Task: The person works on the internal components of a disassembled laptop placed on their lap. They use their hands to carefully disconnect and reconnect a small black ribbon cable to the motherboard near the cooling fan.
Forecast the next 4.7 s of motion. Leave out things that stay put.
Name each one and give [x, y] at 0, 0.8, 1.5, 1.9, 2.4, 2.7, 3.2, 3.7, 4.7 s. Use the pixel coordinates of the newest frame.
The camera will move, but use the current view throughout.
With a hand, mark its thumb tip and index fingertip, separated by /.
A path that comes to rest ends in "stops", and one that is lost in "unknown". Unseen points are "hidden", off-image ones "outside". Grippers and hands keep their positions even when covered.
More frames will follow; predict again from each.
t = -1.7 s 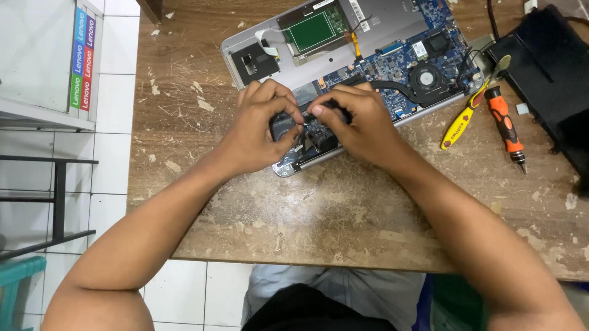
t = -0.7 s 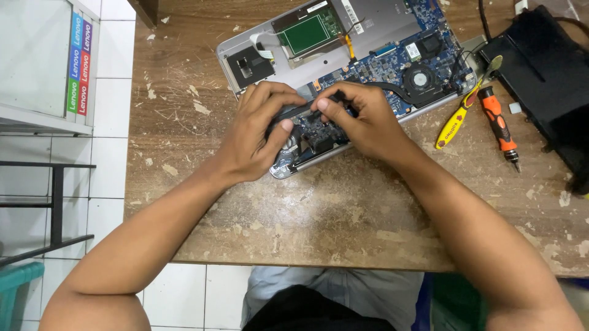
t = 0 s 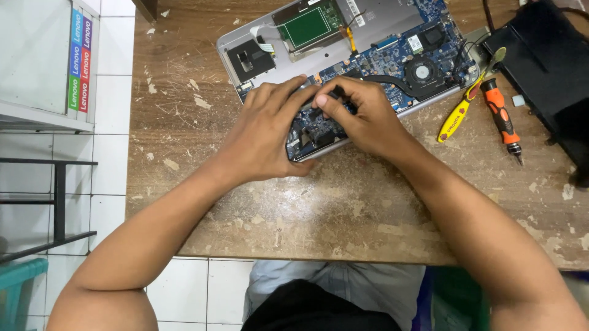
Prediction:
open silver laptop: [346, 68] [308, 100] [308, 105] stops
small black brush: [335, 95] [415, 67] [394, 131] [396, 126] [386, 132] [383, 130] [389, 127] [396, 120] [396, 116]
left hand: [312, 167]/[313, 90] [232, 178]/[276, 97] [351, 137]/[357, 136] [360, 138]/[370, 126] [358, 140]/[367, 112] stops
right hand: [318, 96]/[312, 104] [401, 65]/[401, 72] [374, 128]/[369, 129] [379, 124]/[373, 123] [368, 135]/[367, 128] [370, 126]/[366, 125] [372, 121]/[371, 125] [371, 130]/[371, 126] [371, 126]/[372, 122]

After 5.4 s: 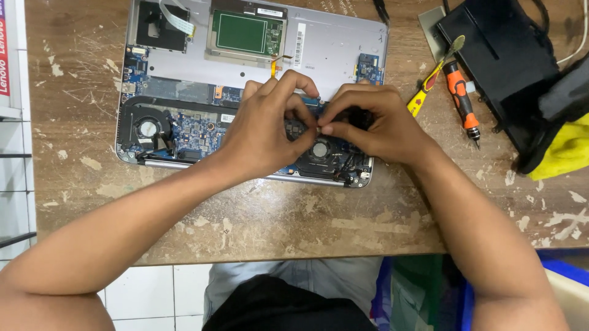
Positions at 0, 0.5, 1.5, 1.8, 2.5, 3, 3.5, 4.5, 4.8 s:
small black brush: [348, 116] [346, 110] [349, 117] [349, 117] [347, 104] [351, 98] [350, 108] stops
left hand: [310, 135]/[318, 99] [311, 133]/[319, 97] [314, 134]/[316, 102] [315, 135]/[316, 101] stops
right hand: [316, 128]/[318, 125] [317, 124]/[318, 119] [321, 134]/[322, 127] [321, 134]/[322, 127] [326, 111]/[319, 109] [332, 105]/[326, 104] [331, 119]/[326, 119] [332, 114]/[328, 117] [330, 120]/[326, 121]

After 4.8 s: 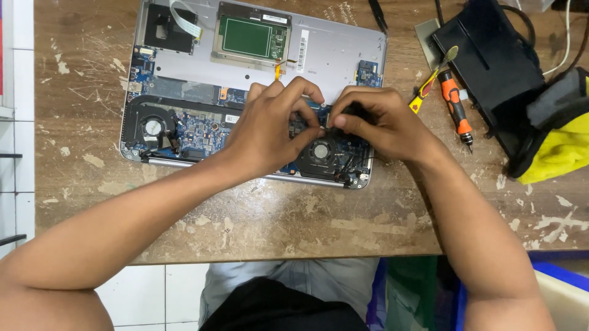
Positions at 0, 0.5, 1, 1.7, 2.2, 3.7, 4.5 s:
right hand: [333, 122]/[328, 124] [333, 110]/[329, 109] [335, 114]/[330, 120] [336, 110]/[332, 116] [326, 119]/[325, 120] [331, 116]/[332, 119] [331, 111]/[332, 113]

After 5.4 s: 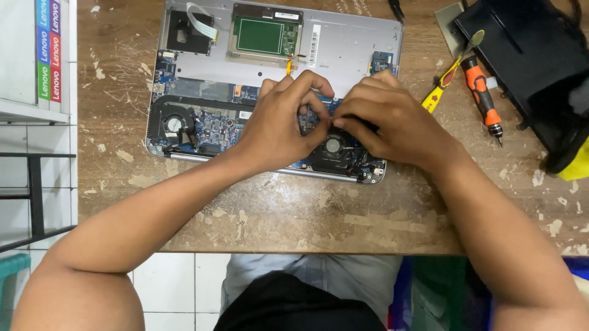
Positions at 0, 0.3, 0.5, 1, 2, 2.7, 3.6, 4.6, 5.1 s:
left hand: [328, 126]/[330, 100] [328, 127]/[330, 102] [329, 126]/[331, 102] [329, 127]/[332, 102] [322, 130]/[331, 104] [315, 132]/[332, 103] [317, 129]/[330, 101] [315, 132]/[332, 101] [320, 134]/[328, 104]
right hand: [335, 123]/[338, 121] [337, 128]/[346, 126] [338, 127]/[344, 125] [343, 129]/[349, 127] [339, 133]/[338, 128] [328, 127]/[326, 126] [337, 125]/[337, 123] [331, 124]/[329, 124] [338, 124]/[340, 122]

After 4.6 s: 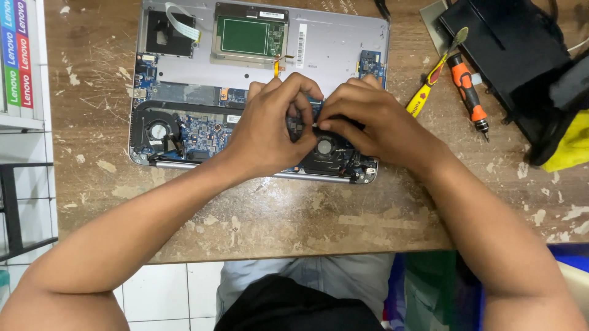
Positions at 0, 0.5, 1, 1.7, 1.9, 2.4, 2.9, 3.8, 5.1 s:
small black brush: [342, 120] [348, 119] [359, 127] [354, 120] [356, 115] [356, 110] [354, 110] [358, 97] [357, 110]
left hand: [305, 133]/[322, 102] [311, 136]/[318, 105] [319, 125]/[319, 102] [322, 126]/[316, 97] [320, 125]/[316, 97] [323, 125]/[318, 95] [316, 129]/[321, 94] stops
right hand: [321, 125]/[320, 125] [329, 125]/[331, 122] [333, 142]/[332, 139] [325, 128]/[322, 122] [327, 119]/[327, 113] [328, 112]/[327, 109] [328, 112]/[322, 114] [332, 103]/[325, 103] [326, 116]/[320, 118]

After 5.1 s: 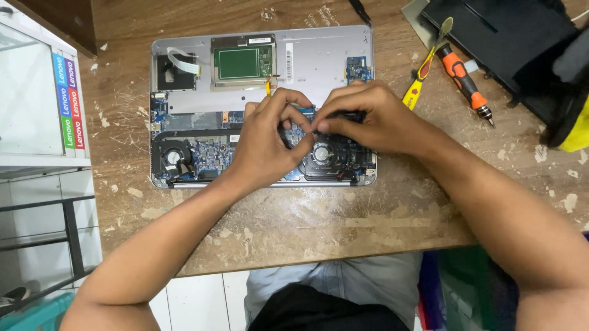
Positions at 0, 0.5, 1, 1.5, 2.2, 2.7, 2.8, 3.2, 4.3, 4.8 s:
small black brush: [344, 116] [342, 109] [343, 108] [343, 129] [344, 129] [340, 129] [346, 128] [346, 125] [336, 134] [341, 122]
left hand: [310, 140]/[309, 108] [311, 139]/[309, 110] [311, 139]/[310, 109] [311, 138]/[310, 109] [312, 138]/[311, 112] [314, 138]/[310, 113] [312, 138]/[310, 113] [313, 137]/[311, 113] [310, 140]/[310, 117] [310, 140]/[311, 128]
right hand: [316, 125]/[310, 127] [317, 117]/[310, 119] [320, 120]/[313, 121] [321, 138]/[322, 137] [323, 139]/[323, 135] [318, 139]/[319, 134] [324, 138]/[327, 136] [327, 135]/[327, 132] [314, 143]/[310, 136] [319, 135]/[317, 130]

